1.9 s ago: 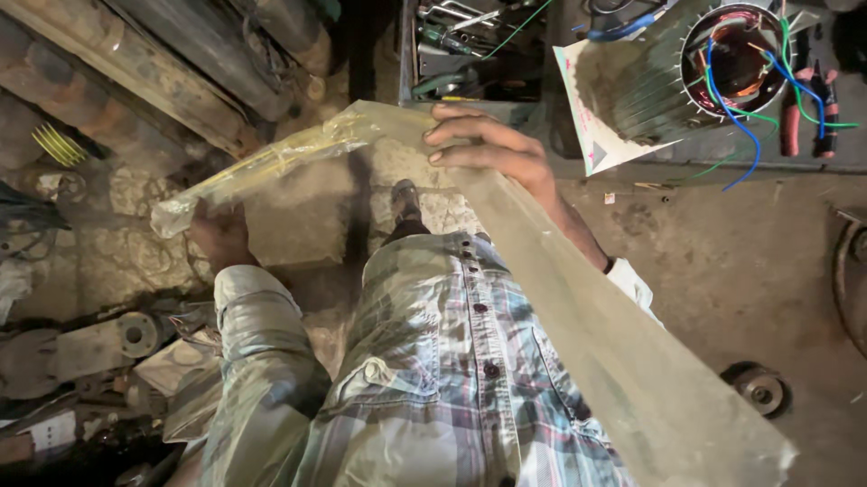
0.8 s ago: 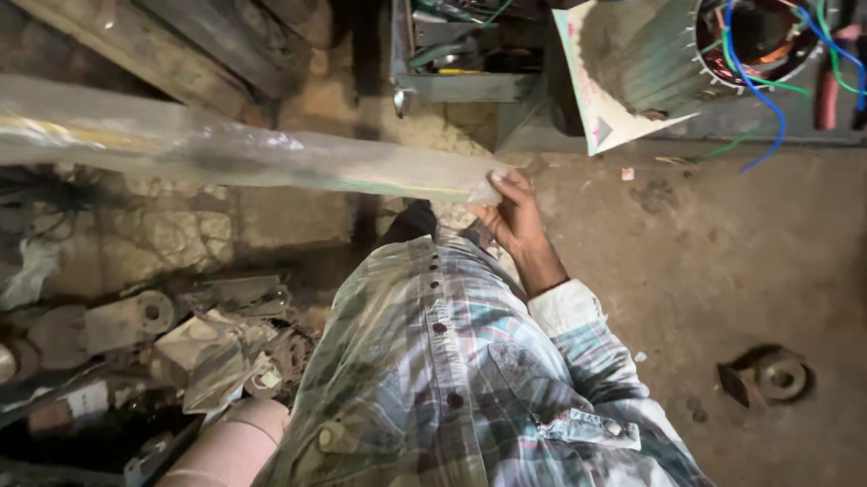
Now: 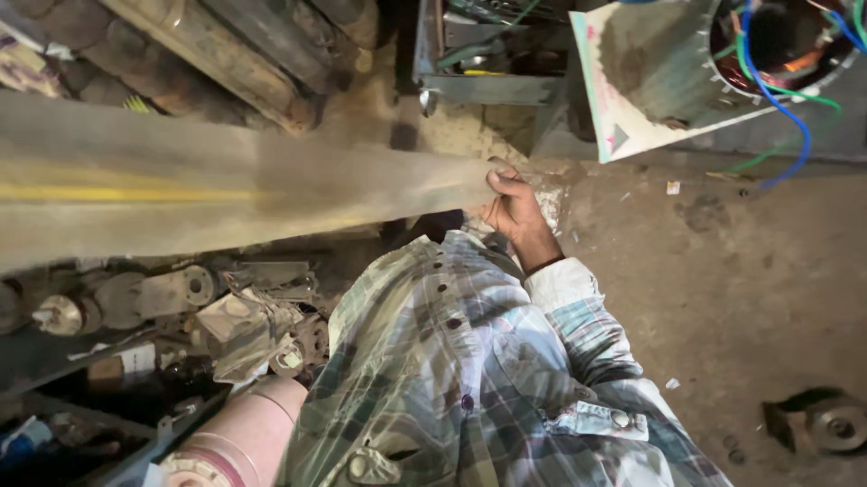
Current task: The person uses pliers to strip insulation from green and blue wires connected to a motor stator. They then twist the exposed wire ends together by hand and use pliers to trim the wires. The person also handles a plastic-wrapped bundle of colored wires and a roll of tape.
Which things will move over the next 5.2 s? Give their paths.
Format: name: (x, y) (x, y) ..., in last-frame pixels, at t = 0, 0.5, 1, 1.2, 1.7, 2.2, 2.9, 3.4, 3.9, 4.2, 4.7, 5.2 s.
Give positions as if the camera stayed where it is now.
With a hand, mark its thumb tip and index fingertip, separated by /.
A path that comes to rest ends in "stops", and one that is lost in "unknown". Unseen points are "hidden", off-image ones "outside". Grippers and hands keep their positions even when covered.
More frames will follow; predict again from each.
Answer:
plastic-wrapped bundle of colored wire sleeves: (176, 183) (318, 77) outside outside outside outside outside outside (864, 89) (865, 74) (852, 74) outside
left hand: (293, 280)/(294, 273) (325, 227)/(317, 209) (442, 64)/outside outside outside (825, 207)/(827, 204) outside outside (822, 182)/(822, 182) (808, 185)/(809, 183) (794, 186)/(794, 186) (814, 187)/(813, 189)
right hand: (484, 158)/(467, 144) (632, 246)/(633, 210) outside outside outside outside outside outside outside outside outside outside

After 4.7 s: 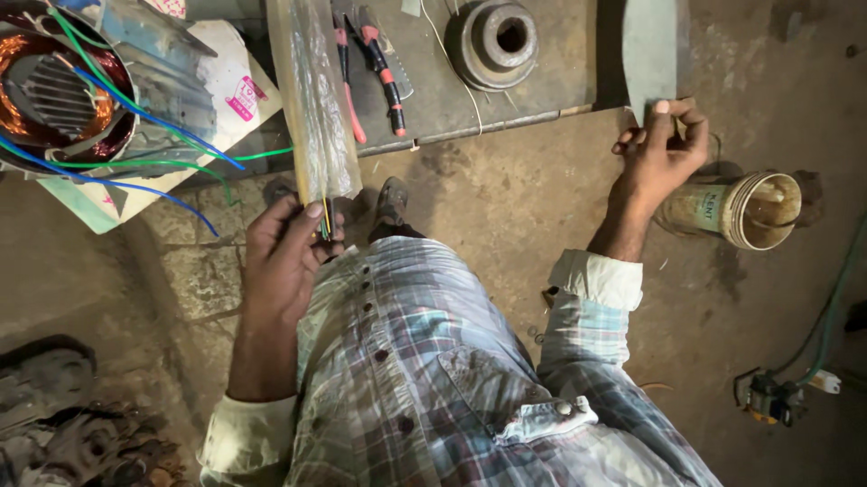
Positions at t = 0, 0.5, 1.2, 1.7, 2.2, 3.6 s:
plastic-wrapped bundle of colored wire sleeves: (313, 97) (316, 102) (325, 91) (339, 72) (332, 71) (339, 96)
leaf-shaped pale insulation sheet: (650, 57) (622, 27) stops
left hand: (315, 209)/(322, 205) (320, 210)/(327, 209) (333, 210)/(341, 202) (371, 206)/(369, 183) (362, 200)/(366, 182) (365, 213)/(366, 191)
right hand: (665, 95)/(662, 103) (587, 103)/(588, 91) (595, 44)/(595, 24) (420, 201)/(421, 179) (385, 225)/(376, 191) (381, 214)/(377, 198)

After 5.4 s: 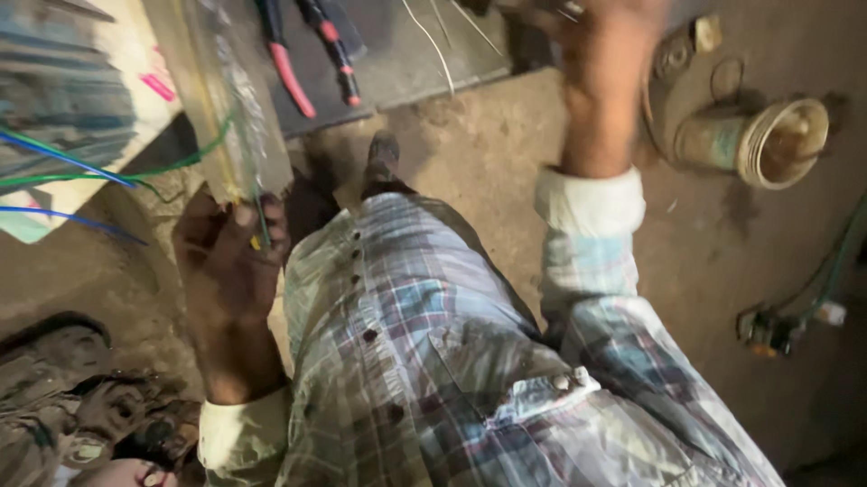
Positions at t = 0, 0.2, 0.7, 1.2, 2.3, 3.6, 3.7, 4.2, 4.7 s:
plastic-wrapped bundle of colored wire sleeves: (224, 97) (231, 97) (354, 45) (400, 5) outside (256, 51) (175, 76) outside outside
left hand: (246, 206)/(237, 180) (250, 209)/(239, 182) (389, 170)/(386, 135) (451, 166)/(456, 141) (461, 165)/(464, 151) (346, 176)/(349, 141) (284, 188)/(281, 134) outside outside
right hand: outside outside outside outside (420, 31)/outside (369, 129)/(335, 91) (375, 130)/(336, 96) (383, 72)/(376, 22) (326, 42)/(309, 11)

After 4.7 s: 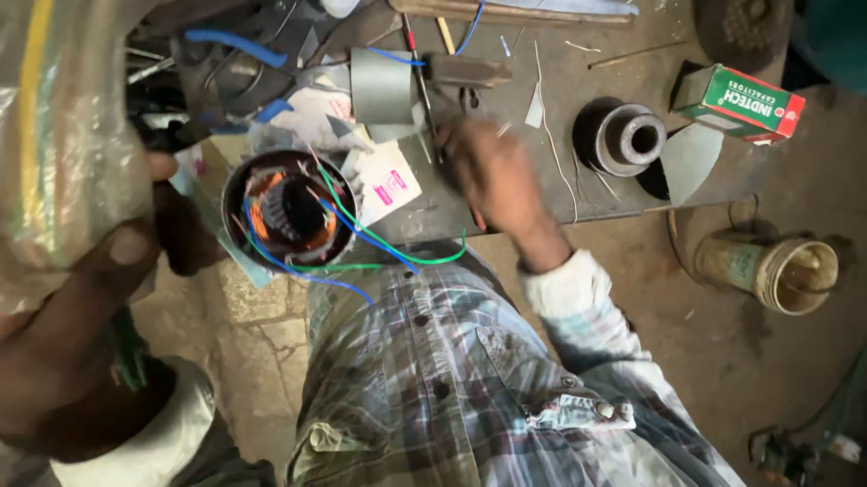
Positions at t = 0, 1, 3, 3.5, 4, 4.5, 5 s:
plastic-wrapped bundle of colored wire sleeves: (65, 135) outside outside outside outside (2, 34) (2, 21)
wooden-handled hammer: (467, 70) (417, 99) hidden hidden outside (332, 15) (332, 15)
curved grey insulation strip: (382, 87) (382, 87) hidden hidden (329, 25) (377, 76) (377, 76)
left hand: (140, 236)/(155, 175) (70, 162)/(84, 114) (92, 155)/(37, 81) (62, 129)/(80, 85) (41, 115)/(61, 68) (74, 135)/(92, 90) (65, 135)/(83, 87)
right hand: (460, 152)/(456, 132) (425, 132)/(417, 62) unknown

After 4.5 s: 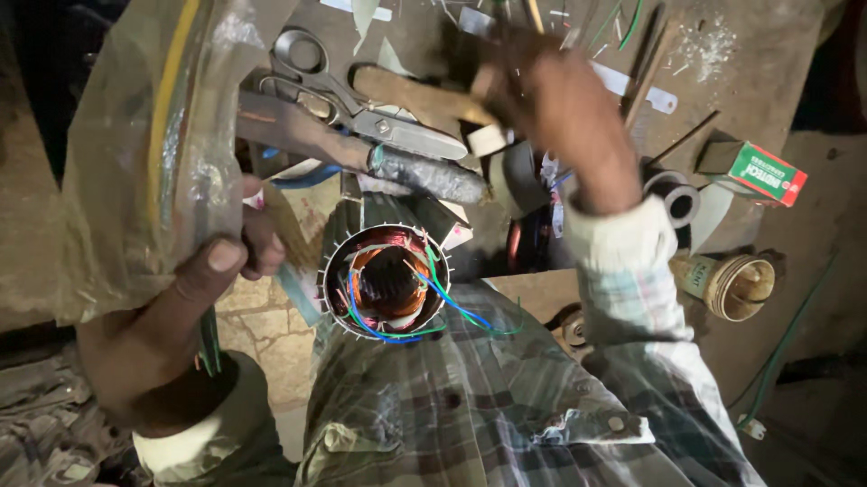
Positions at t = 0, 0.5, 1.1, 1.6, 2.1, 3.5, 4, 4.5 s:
plastic-wrapped bundle of colored wire sleeves: (165, 149) (160, 131) (145, 111) (182, 118) (192, 95) (489, 259) (492, 266) (510, 249)
left hand: (232, 249)/(233, 191) (219, 245)/(221, 185) (200, 247)/(208, 186) (266, 295)/(246, 212) (244, 257)/(212, 194) (509, 301)/(512, 281) (489, 285)/(506, 275) (522, 274)/(524, 262)
right hand: (496, 90)/(506, 63) (511, 151)/(478, 91) (487, 140)/(474, 98) unknown

